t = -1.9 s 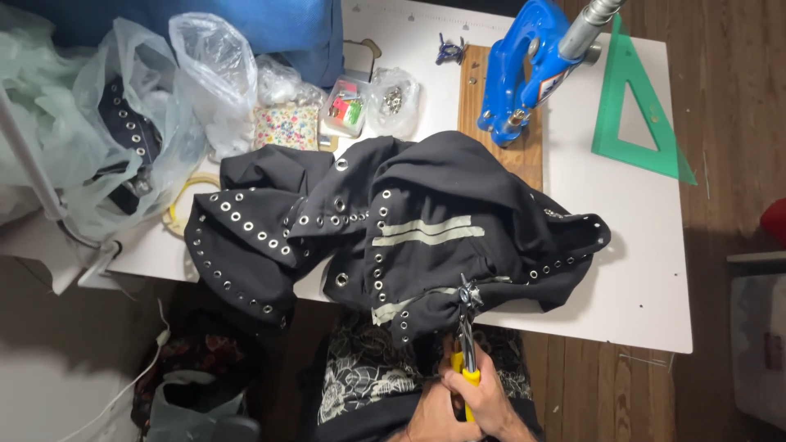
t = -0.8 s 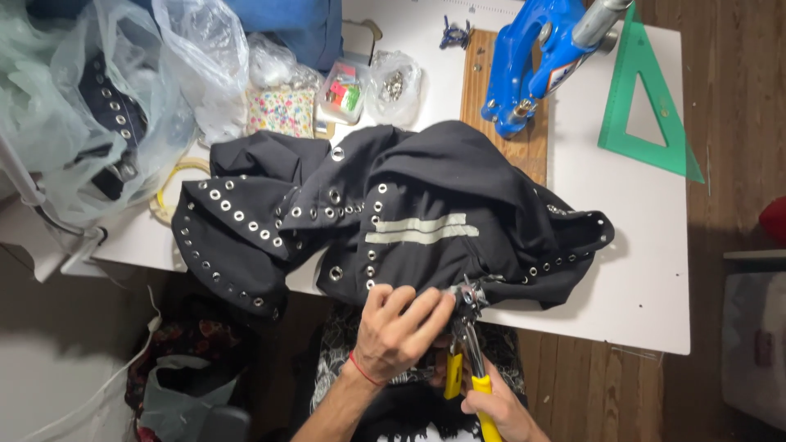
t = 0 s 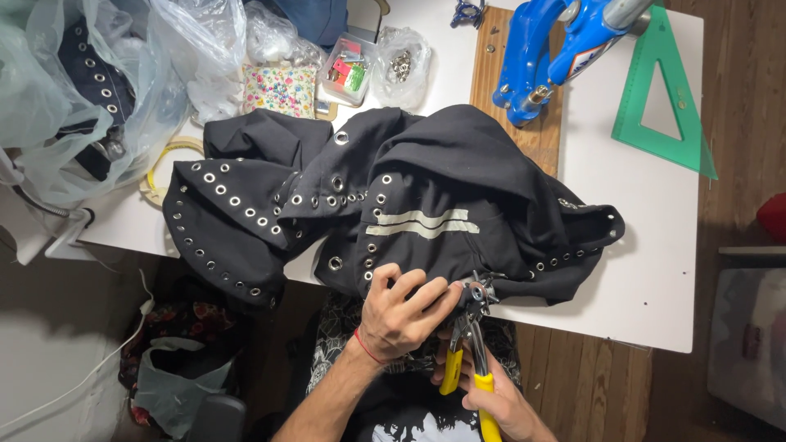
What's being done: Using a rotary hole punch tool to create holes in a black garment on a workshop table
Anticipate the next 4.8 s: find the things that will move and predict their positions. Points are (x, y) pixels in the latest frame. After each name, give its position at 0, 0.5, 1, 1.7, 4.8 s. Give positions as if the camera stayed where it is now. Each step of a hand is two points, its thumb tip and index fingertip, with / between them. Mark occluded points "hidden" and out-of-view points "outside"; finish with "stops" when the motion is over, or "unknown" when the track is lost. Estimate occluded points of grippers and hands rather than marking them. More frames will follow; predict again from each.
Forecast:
right hand: (464, 401)/(445, 343) (466, 397)/(448, 342) (455, 376)/(447, 355) (456, 368)/(453, 363) (442, 358)/(449, 333)

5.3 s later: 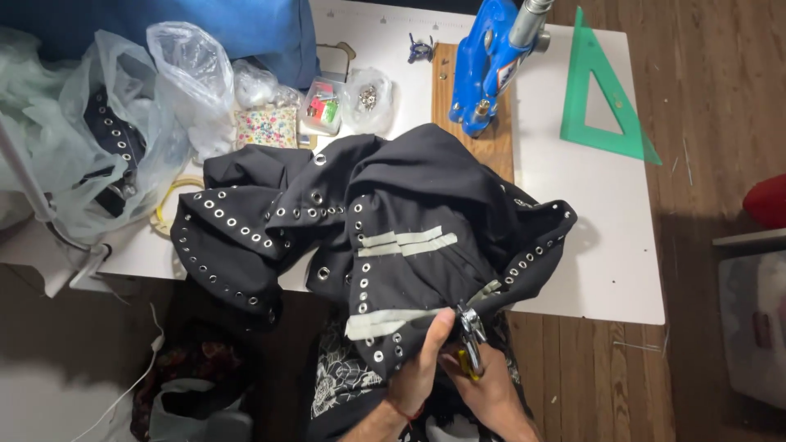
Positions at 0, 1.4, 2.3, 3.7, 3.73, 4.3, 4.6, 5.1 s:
yellow-handled rotary hole punch: (472, 343) (463, 346) (455, 348) (465, 370) (465, 370) (463, 353) stops
left hand: (445, 309)/(448, 317) (426, 299)/(428, 311) (429, 307)/(431, 304) (422, 308)/(427, 306) (424, 309)/(429, 309) (430, 307)/(433, 306) (424, 309)/(433, 308) (429, 314)/(431, 308)
right hand: (443, 358)/(439, 360) (450, 376)/(440, 326) (453, 380)/(440, 322) (460, 382)/(445, 335) (460, 382)/(446, 335) (456, 382)/(445, 323) (458, 378)/(448, 318) (459, 381)/(458, 375)

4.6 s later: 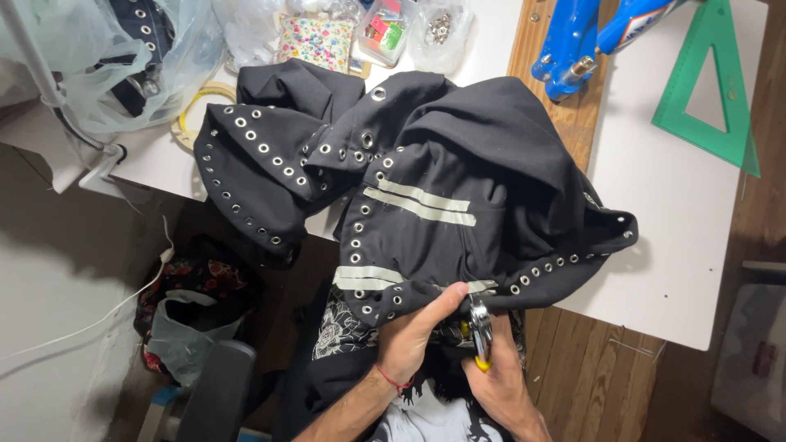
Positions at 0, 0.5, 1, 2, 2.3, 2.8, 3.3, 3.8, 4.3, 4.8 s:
yellow-handled rotary hole punch: (480, 331) (477, 330) (476, 329) (475, 333) (475, 333) (473, 332) (493, 324) (506, 320) (507, 317) (521, 330)
left hand: (461, 284)/(470, 284) (461, 289)/(463, 282) (460, 288)/(466, 294) (460, 295)/(459, 292) (460, 296)/(462, 294) (457, 294)/(459, 295) (487, 389)/(471, 322) (498, 380)/(484, 346) (495, 376)/(477, 329) (499, 390)/(478, 324)
right hand: (472, 355)/(475, 294) (469, 356)/(470, 350) (466, 357)/(466, 349) (466, 360)/(471, 356) (462, 355)/(474, 354) (454, 349)/(472, 353) (451, 335)/(462, 322) (454, 319)/(464, 306) (453, 312)/(462, 335) (482, 344)/(482, 316)

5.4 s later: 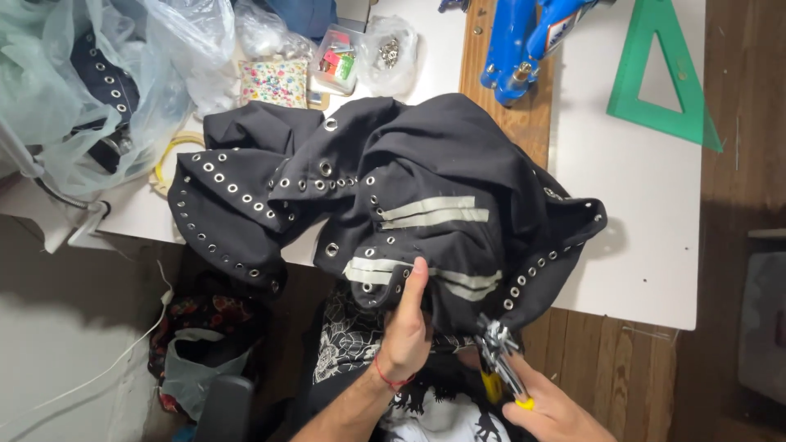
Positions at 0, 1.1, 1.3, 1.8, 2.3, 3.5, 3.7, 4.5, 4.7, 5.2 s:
yellow-handled rotary hole punch: (501, 362) (666, 241) (631, 220) (630, 228) stops
left hand: (414, 263)/(440, 243) (417, 298)/(398, 263) (421, 302)/(411, 266) (436, 297)/(428, 277) (434, 299)/(439, 293) (431, 296)/(432, 296) (431, 294)/(433, 296) (407, 286)/(395, 252) (431, 300)/(423, 267) (435, 294)/(436, 280)
right hand: (508, 405)/(474, 351) (645, 278)/(694, 222) (614, 248)/(649, 199) (453, 304)/(465, 287) (440, 285)/(448, 292) (446, 288)/(449, 298) (448, 287)/(450, 297) (516, 350)/(488, 360) (488, 353)/(476, 342) (453, 297)/(459, 299)

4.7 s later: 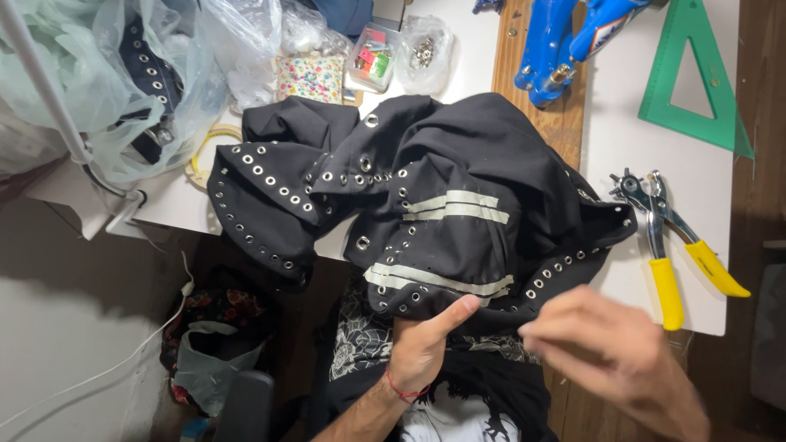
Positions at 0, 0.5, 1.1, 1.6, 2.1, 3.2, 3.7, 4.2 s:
left hand: (467, 293)/(457, 261) (471, 287)/(471, 273) (471, 288)/(474, 290) (461, 283)/(462, 257) (475, 311)/(482, 291) (486, 290)/(491, 291) (485, 291)/(487, 270) (460, 286)/(450, 256)
right hand: (530, 345)/(519, 333) (491, 290)/(499, 292) (492, 287)/(497, 297) (543, 280)/(542, 293) (636, 260)/(654, 276) (507, 284)/(510, 296) (512, 286)/(514, 301) (704, 203)/(719, 195)

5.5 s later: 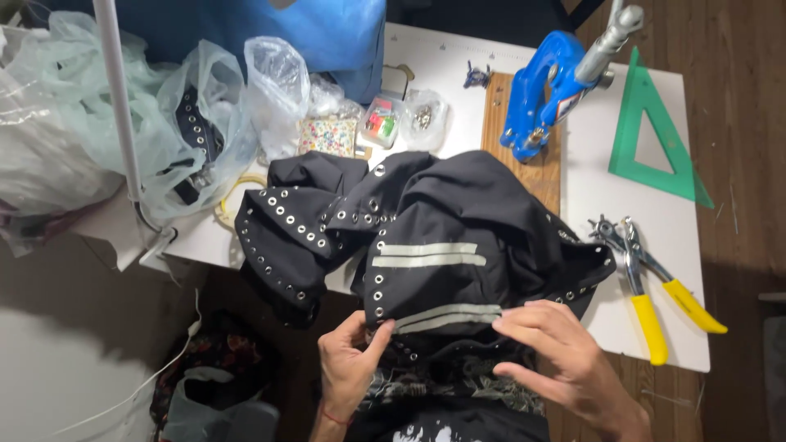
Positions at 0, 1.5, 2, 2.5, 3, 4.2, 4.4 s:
black garment with metal eyelets: (424, 248) (407, 247) (417, 252) (415, 254) (413, 254) (424, 249) (426, 249)
left hand: (392, 325)/(389, 328) (389, 315)/(394, 319) (423, 351)/(410, 333) (412, 349)/(405, 341) (411, 358)/(403, 344) (468, 396)/(446, 330) (475, 352)/(464, 312)
right hand: (495, 374)/(495, 327) (422, 94)/(425, 92) (460, 279)/(450, 267) (433, 346)/(430, 342) (426, 343)/(430, 340) (448, 336)/(448, 327) (475, 327)/(468, 313)

